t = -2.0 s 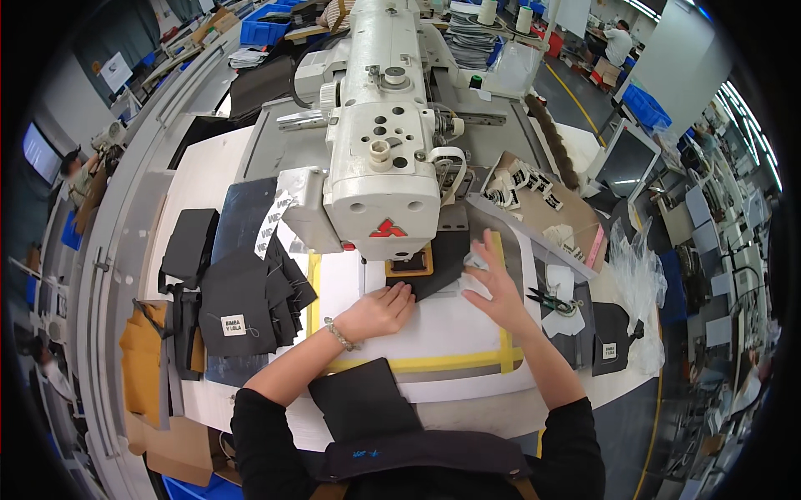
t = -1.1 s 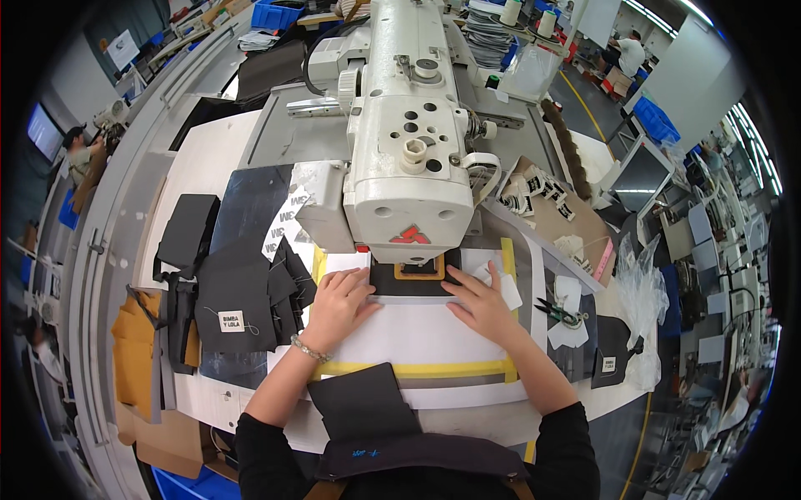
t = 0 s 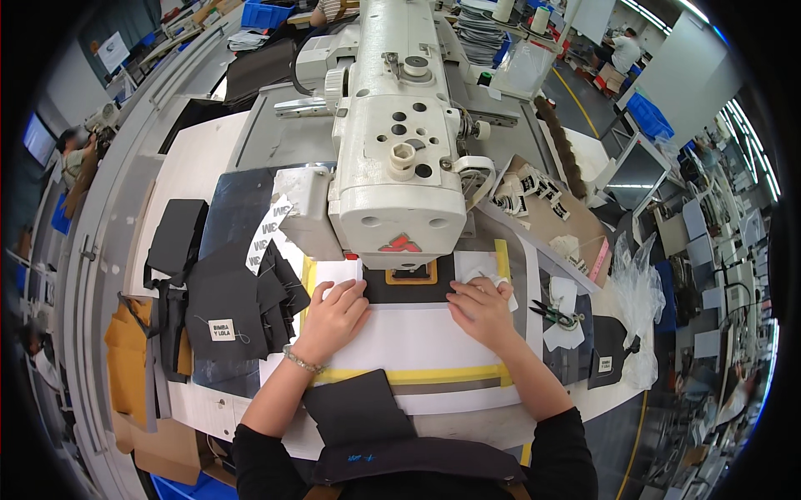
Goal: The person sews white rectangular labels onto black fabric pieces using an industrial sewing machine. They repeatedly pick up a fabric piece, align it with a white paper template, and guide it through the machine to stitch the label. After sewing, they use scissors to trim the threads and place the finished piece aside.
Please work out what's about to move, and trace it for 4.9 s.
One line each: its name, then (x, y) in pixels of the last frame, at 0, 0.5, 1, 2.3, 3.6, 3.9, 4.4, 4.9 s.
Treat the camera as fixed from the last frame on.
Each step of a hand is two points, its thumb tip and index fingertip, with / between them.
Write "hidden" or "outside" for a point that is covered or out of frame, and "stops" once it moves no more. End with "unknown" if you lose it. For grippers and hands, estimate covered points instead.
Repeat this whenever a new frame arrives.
right hand: (453, 308)/(451, 300) (466, 301)/(451, 292) (462, 304)/(448, 295) (447, 312)/(445, 305) (458, 317)/(453, 302) (531, 325)/(534, 312) (535, 331)/(535, 328) (563, 226)/(565, 216)

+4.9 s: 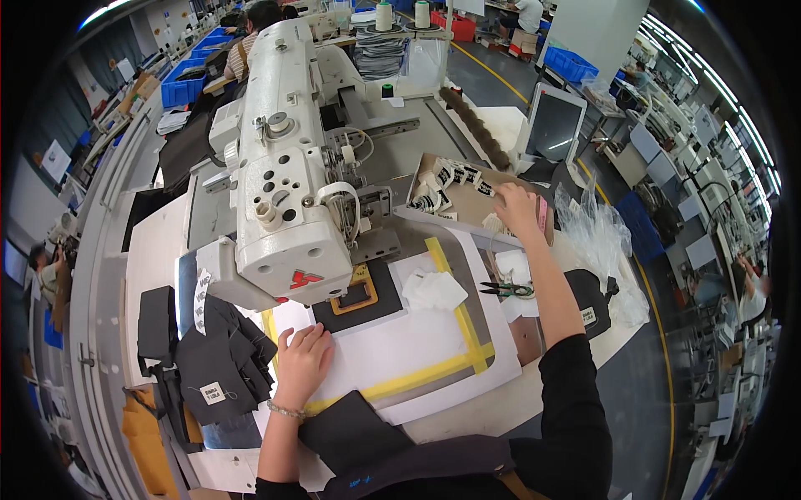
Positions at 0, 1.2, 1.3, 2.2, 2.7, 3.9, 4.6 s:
white rectangular label: hidden (365, 338) (365, 330) (350, 300) (355, 302) (360, 298) (352, 299)
left hand: (328, 349)/(326, 336) (357, 343)/(359, 336) (353, 334)/(353, 331) (344, 323)/(347, 307) (349, 327)/(351, 311) (368, 331)/(356, 300) (361, 333)/(329, 298)
right hand: (496, 202)/(495, 193) (375, 358)/(367, 331) (368, 342)/(366, 328) (365, 308)/(360, 304) (371, 305)/(364, 304) (379, 329)/(367, 306) (375, 325)/(357, 301)

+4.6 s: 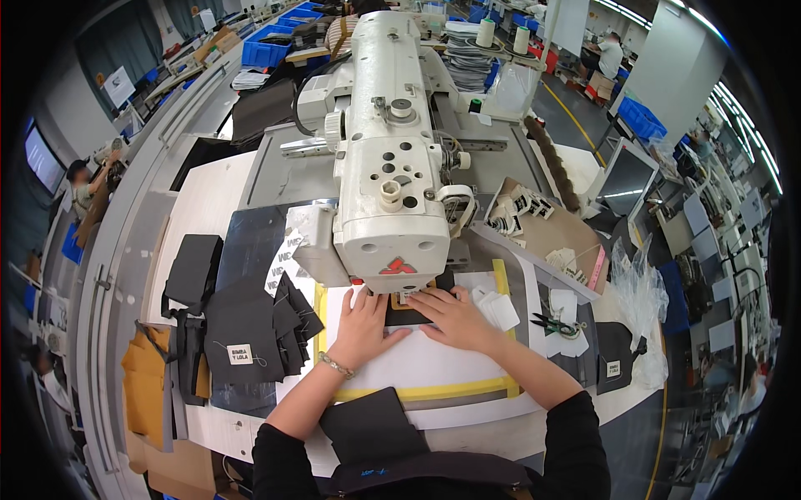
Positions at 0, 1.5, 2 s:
right hand: (423, 328)/(412, 300) (419, 315)/(410, 292) (422, 312)/(416, 289)

